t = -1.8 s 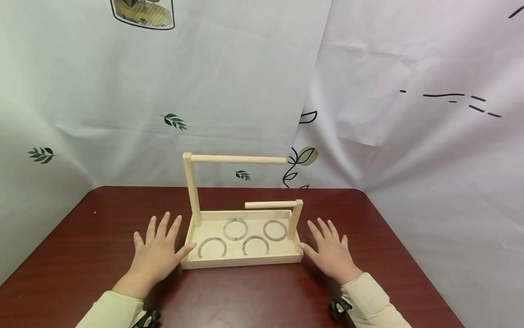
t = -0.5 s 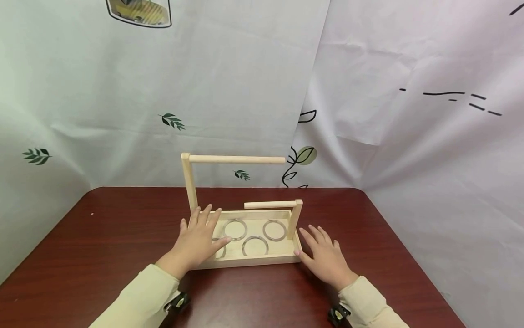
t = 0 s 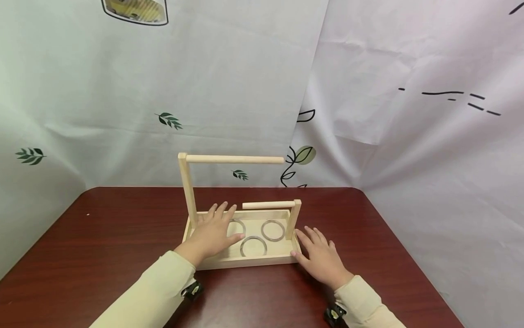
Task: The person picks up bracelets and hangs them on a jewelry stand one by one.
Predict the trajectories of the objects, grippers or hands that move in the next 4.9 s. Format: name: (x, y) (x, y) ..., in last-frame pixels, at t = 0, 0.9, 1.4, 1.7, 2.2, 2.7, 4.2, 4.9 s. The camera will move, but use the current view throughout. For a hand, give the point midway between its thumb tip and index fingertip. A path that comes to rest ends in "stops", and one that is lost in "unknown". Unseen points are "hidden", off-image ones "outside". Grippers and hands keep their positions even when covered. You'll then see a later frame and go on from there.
left hand: (234, 221) (255, 224) (268, 225) (273, 228) (277, 230) (278, 232) (275, 233) (270, 228)

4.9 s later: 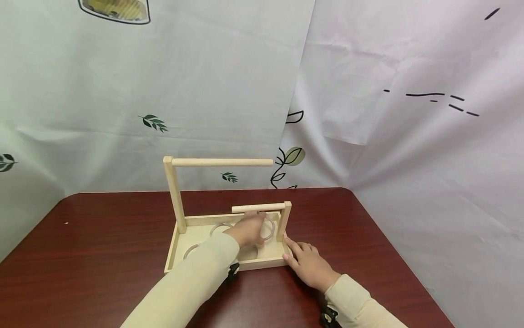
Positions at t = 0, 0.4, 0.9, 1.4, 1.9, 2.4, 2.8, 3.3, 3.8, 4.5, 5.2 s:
translucent pale purple bangle: (264, 228) (256, 225) (245, 220) (234, 215) (226, 213) (221, 212) (216, 213) (222, 214) (231, 215) (240, 214) (252, 213)
left hand: (260, 230) (254, 229) (241, 223) (230, 216) (224, 214) (218, 214) (214, 214) (220, 215) (228, 215) (237, 213) (250, 215)

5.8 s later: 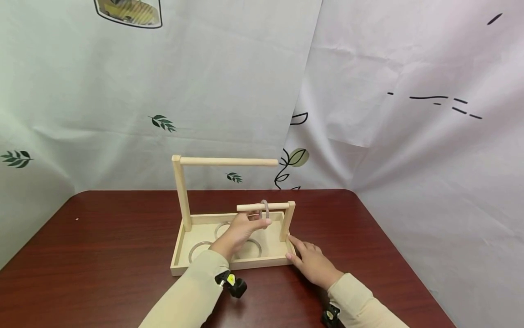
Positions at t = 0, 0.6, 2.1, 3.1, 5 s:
translucent pale purple bangle: (265, 212) (271, 212) (282, 212) stops
left hand: (263, 217) (269, 217) (282, 216) (284, 215) (277, 212)

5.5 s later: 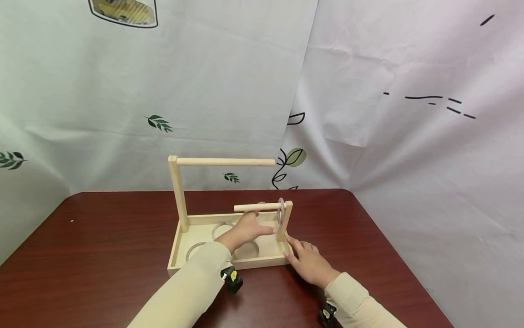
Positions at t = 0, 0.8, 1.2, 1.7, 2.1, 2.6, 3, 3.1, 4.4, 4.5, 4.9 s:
left hand: (267, 218) (248, 226) (237, 228) (232, 236) (231, 239) (226, 240) (226, 240) (226, 240) (223, 246) stops

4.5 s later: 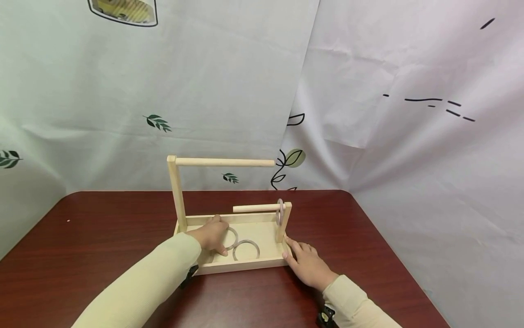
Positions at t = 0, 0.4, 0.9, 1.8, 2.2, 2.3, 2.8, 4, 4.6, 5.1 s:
translucent pale purple bangle: (227, 238) (226, 238) (224, 233) (218, 223) (214, 220) (213, 220) (213, 218) (225, 211) (235, 210) (242, 210)
left hand: (221, 246) (221, 243) (220, 238) (216, 226) (212, 222) (212, 221) (212, 220) (222, 212) (232, 211) (239, 210)

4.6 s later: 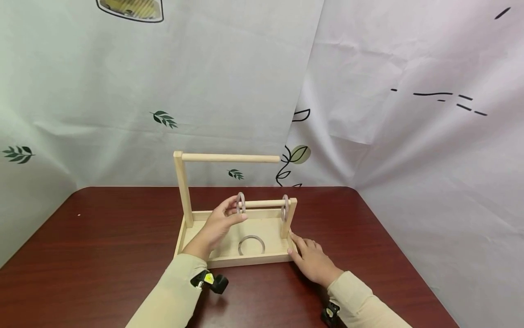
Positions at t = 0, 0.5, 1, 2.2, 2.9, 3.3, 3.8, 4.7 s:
translucent pale purple bangle: (241, 206) (247, 206) (255, 207) (263, 208) stops
left hand: (237, 207) (245, 206) (253, 209) (261, 210) (261, 210) (260, 209) (257, 211) (231, 216)

